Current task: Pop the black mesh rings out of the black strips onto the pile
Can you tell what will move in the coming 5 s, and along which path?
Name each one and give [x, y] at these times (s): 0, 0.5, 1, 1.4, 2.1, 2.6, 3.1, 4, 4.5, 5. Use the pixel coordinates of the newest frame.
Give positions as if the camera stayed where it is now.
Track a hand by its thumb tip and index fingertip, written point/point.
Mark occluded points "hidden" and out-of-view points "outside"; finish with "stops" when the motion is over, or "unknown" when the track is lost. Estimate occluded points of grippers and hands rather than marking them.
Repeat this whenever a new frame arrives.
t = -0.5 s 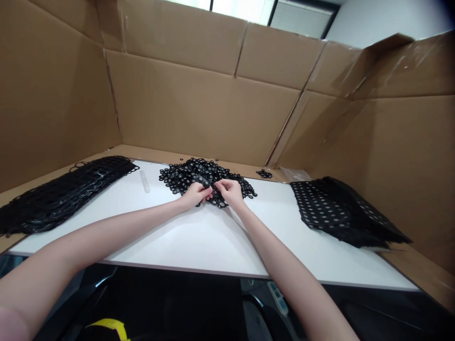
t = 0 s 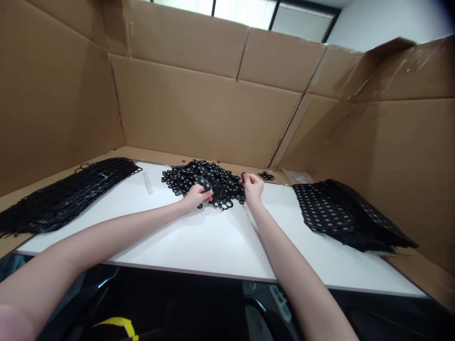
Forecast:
right hand: [242, 173]/[236, 176] [232, 177]/[228, 172] [214, 186]/[212, 186] [214, 187]/[215, 188] [211, 189]/[211, 192] [216, 188]/[210, 191] [219, 186]/[215, 191] [211, 187]/[211, 195] [214, 183]/[215, 194] [224, 178]/[219, 184]

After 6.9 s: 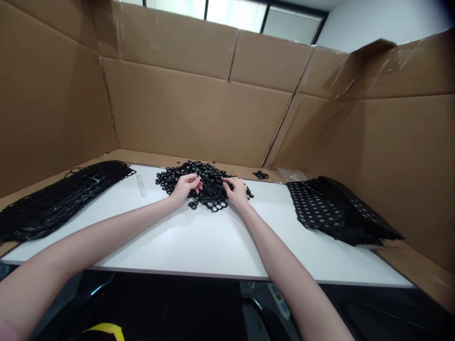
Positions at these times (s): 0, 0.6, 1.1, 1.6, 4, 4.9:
black lattice strip with open holes: [211, 192] [211, 147] [185, 141] [154, 137] [69, 191] [69, 191]
left hand: [203, 179]/[201, 185] [201, 119]/[204, 124] [186, 105]/[189, 111] [154, 99]/[155, 100] [30, 181]/[6, 189] [107, 163]/[100, 154]
right hand: [224, 182]/[221, 180] [222, 182]/[218, 182] [219, 184]/[215, 182] [192, 205]/[188, 193] [197, 200]/[194, 191] [197, 199]/[194, 191]

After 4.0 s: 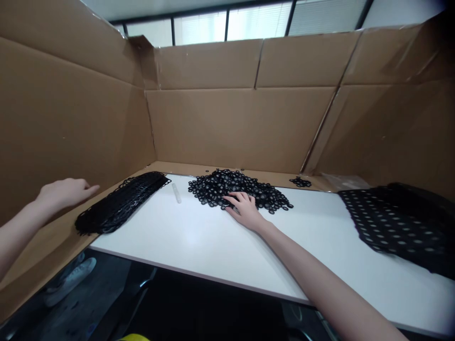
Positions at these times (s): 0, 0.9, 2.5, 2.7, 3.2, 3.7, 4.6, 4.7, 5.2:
black strip filled with mesh rings: hidden hidden [453, 223] [453, 223] [453, 223] [454, 222] [203, 197] [216, 219] [209, 220]
slim white pen-like tool: [176, 192] [176, 192] [196, 179] [197, 179] [197, 179] [196, 180] [174, 174] [172, 173] [193, 170]
left hand: [104, 188]/[91, 193] [150, 173]/[145, 166] [195, 183]/[191, 184] stops
right hand: [228, 207]/[224, 198] [228, 206]/[224, 198] [323, 191]/[322, 177] [406, 204]/[416, 192] outside outside [233, 182]/[243, 193] [234, 197]/[243, 206] [246, 211]/[245, 213]

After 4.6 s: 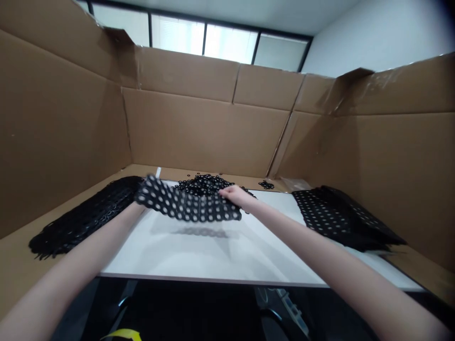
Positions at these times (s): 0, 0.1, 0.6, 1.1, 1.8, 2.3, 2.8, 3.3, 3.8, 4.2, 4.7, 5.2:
black strip filled with mesh rings: [191, 204] [202, 224] [194, 225] [199, 226] [199, 225] [199, 225] [198, 224] [198, 224] [197, 225] [198, 225] stops
slim white pen-like tool: [158, 181] [156, 180] [177, 177] [189, 191] [182, 203] [181, 204] [184, 201] [183, 202] [178, 196] [181, 195] [182, 202] [182, 207]
right hand: [217, 188]/[226, 198] [217, 201]/[225, 210] [227, 214]/[226, 215] [231, 218]/[231, 218] [231, 217]/[231, 217] [232, 217]/[230, 216] [233, 216]/[230, 215] [233, 217]/[230, 216] [234, 218]/[231, 217] [235, 219]/[233, 216] stops

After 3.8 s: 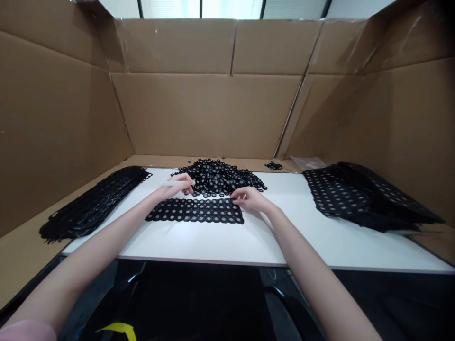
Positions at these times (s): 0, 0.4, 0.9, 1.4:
slim white pen-like tool: [176, 183] [178, 182] [180, 189] [181, 194]
left hand: [193, 181]/[190, 187] [195, 178]/[198, 186] [194, 200]/[194, 193] [197, 200]/[197, 196]

